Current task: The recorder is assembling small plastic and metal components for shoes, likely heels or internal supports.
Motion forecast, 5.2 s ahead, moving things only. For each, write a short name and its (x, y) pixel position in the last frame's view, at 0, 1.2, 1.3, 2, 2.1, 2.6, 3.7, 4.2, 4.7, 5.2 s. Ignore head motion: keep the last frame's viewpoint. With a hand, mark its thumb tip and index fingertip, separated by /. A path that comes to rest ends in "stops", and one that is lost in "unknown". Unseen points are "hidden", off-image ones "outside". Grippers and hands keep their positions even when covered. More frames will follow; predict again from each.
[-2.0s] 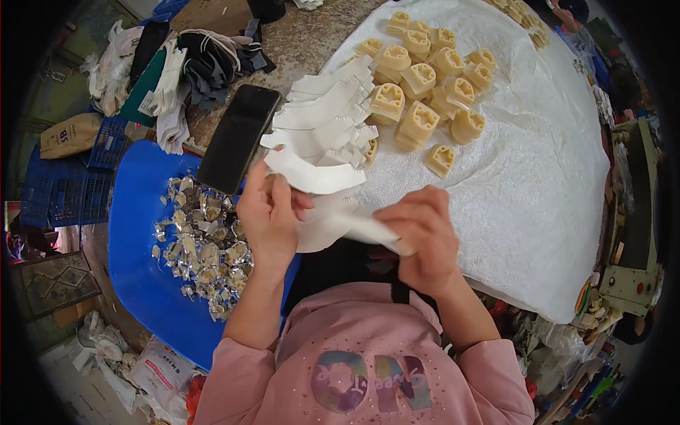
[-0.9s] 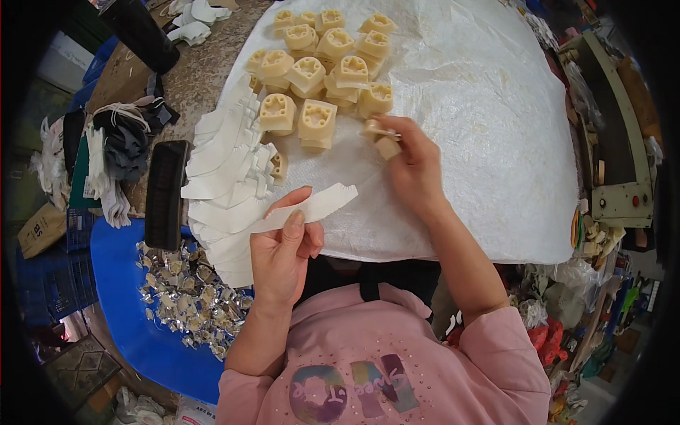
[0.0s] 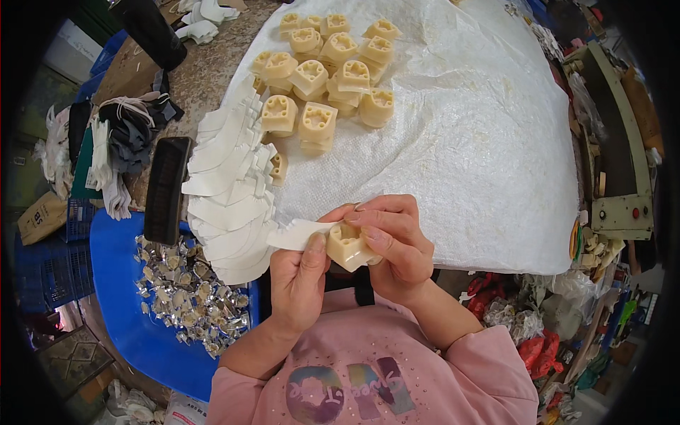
curved white and silver covering strip: (304, 233) (346, 249) (347, 249) (336, 256) (334, 243) (363, 232) (358, 269) (339, 238) (350, 242) (342, 242)
beige plastic shoe heel: (348, 246) (347, 229) (349, 229) (346, 253) (340, 246) (345, 256) (362, 269) (345, 247) (354, 249) (356, 232)
left hand: (315, 235)/(342, 209) (332, 244)/(331, 226) (331, 245)/(330, 229) (346, 248)/(339, 252) (335, 247)/(334, 250) (334, 260)/(335, 263) (351, 274)/(347, 279) (334, 243)/(330, 232) (350, 246)/(345, 234) (336, 272)/(337, 228)
right hand: (359, 240)/(361, 231) (363, 241)/(355, 232) (362, 240)/(355, 231) (354, 258)/(350, 250) (348, 253)/(348, 241) (377, 241)/(363, 225) (366, 275)/(353, 241) (361, 238)/(346, 217) (352, 241)/(358, 232) (358, 253)/(354, 210)

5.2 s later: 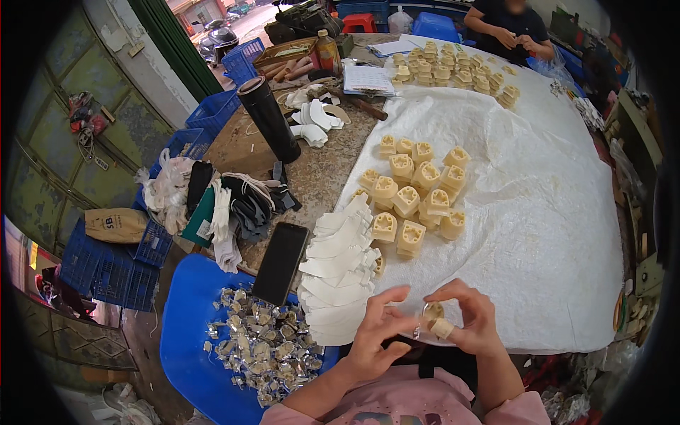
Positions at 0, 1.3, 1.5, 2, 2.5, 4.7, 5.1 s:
curved white and silver covering strip: (421, 320) (400, 318) (404, 310) (423, 319) (411, 336) hidden hidden
curved white and silver covering strip: (331, 266) (331, 266) (331, 266) (331, 266) (331, 266) (376, 294) (404, 287)
beige plastic shoe heel: (431, 313) (403, 320) (409, 317) (416, 317) (414, 325) hidden hidden
left hand: (415, 339)/(419, 309) (403, 320)/(406, 297) (381, 308)/(400, 278) (426, 331)/(414, 294) (417, 332)/(419, 305) (364, 291)/(390, 283) (404, 291)/(419, 275)
right hand: (430, 329)/(432, 299) (416, 329)/(404, 306) (425, 313)/(404, 297) (428, 316)/(425, 306) (424, 312)/(423, 314) (439, 284)/(433, 266) (453, 233)/(461, 200)

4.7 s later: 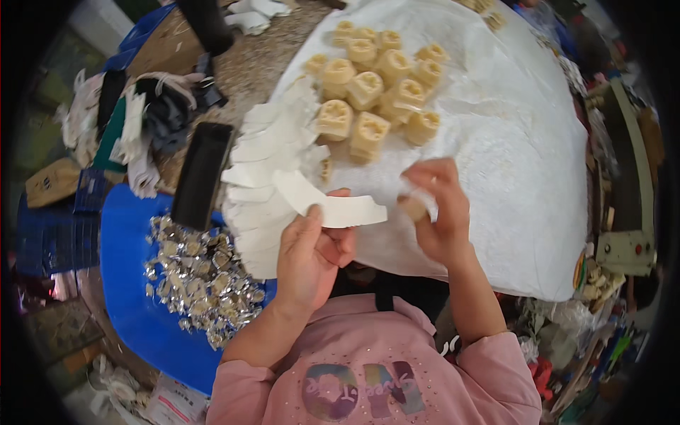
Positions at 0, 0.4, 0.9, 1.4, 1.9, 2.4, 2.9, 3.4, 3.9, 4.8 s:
curved white and silver covering strip: (327, 208) (367, 200) (368, 195) (398, 200) (427, 191) (440, 198) (413, 156) (407, 174) (403, 171) (367, 170)
beige plastic shoe heel: (425, 123) (430, 121) (398, 160) (400, 168) (420, 163) (429, 161) (421, 191) (414, 212) (410, 224) (439, 220)
beige plastic shoe heel: hidden hidden hidden (398, 174) (414, 167) (426, 166) (430, 171) (435, 177) (439, 183) (439, 183)
beige plastic shoe heel: hidden hidden hidden (392, 179) (405, 170) (418, 169) (415, 194) hidden hidden (396, 200)
left hand: (313, 204)/(347, 194) (367, 205)/(385, 185) (361, 198)/(373, 172) (389, 204)/(381, 164) (419, 201)/(411, 167) (430, 201)/(438, 168) (400, 160)/(419, 176) (402, 180)/(410, 176) (390, 174)/(416, 191) (375, 178)/(386, 168)
right hand: (411, 200)/(407, 175) (424, 141)/(439, 104) (407, 193)/(397, 158) (399, 177)/(406, 160) (422, 170)/(424, 152) (423, 169)/(425, 153) (438, 199)/(431, 190) (422, 219)/(420, 192) (395, 237)/(414, 209) (445, 232)/(443, 215)

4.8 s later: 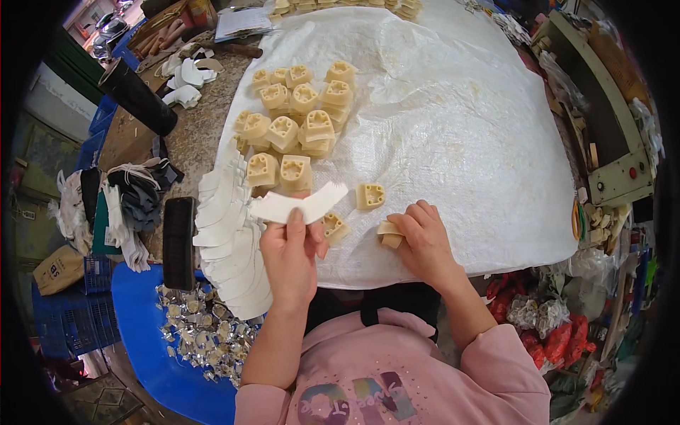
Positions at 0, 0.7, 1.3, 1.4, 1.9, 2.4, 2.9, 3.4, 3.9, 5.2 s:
curved white and silver covering strip: (300, 208) (290, 265) (288, 276) (291, 273) (307, 265) (325, 275) (322, 260) (320, 244) (347, 271) (332, 266)
beige plastic shoe heel: (390, 228) (332, 275) (328, 277) (325, 269) (323, 259) (328, 261) (331, 283) (305, 274) (337, 286) (339, 273)
left hand: (304, 215)/(314, 201) (298, 267)/(320, 257) (298, 277)/(318, 255) (292, 277)/(312, 250) (299, 270)/(306, 258) (318, 275)/(315, 259) (331, 281)/(322, 280) (305, 284)/(301, 284) (327, 295)/(328, 294) (333, 277)/(326, 266)
right hand: (401, 237)/(392, 223) (340, 272)/(332, 264) (340, 268)/(329, 261) (339, 266)/(327, 256) (351, 271)/(333, 262) (348, 266)/(332, 260) (353, 286)/(333, 284) (345, 284)/(345, 269) (369, 275)/(348, 269) (346, 267)/(336, 254)

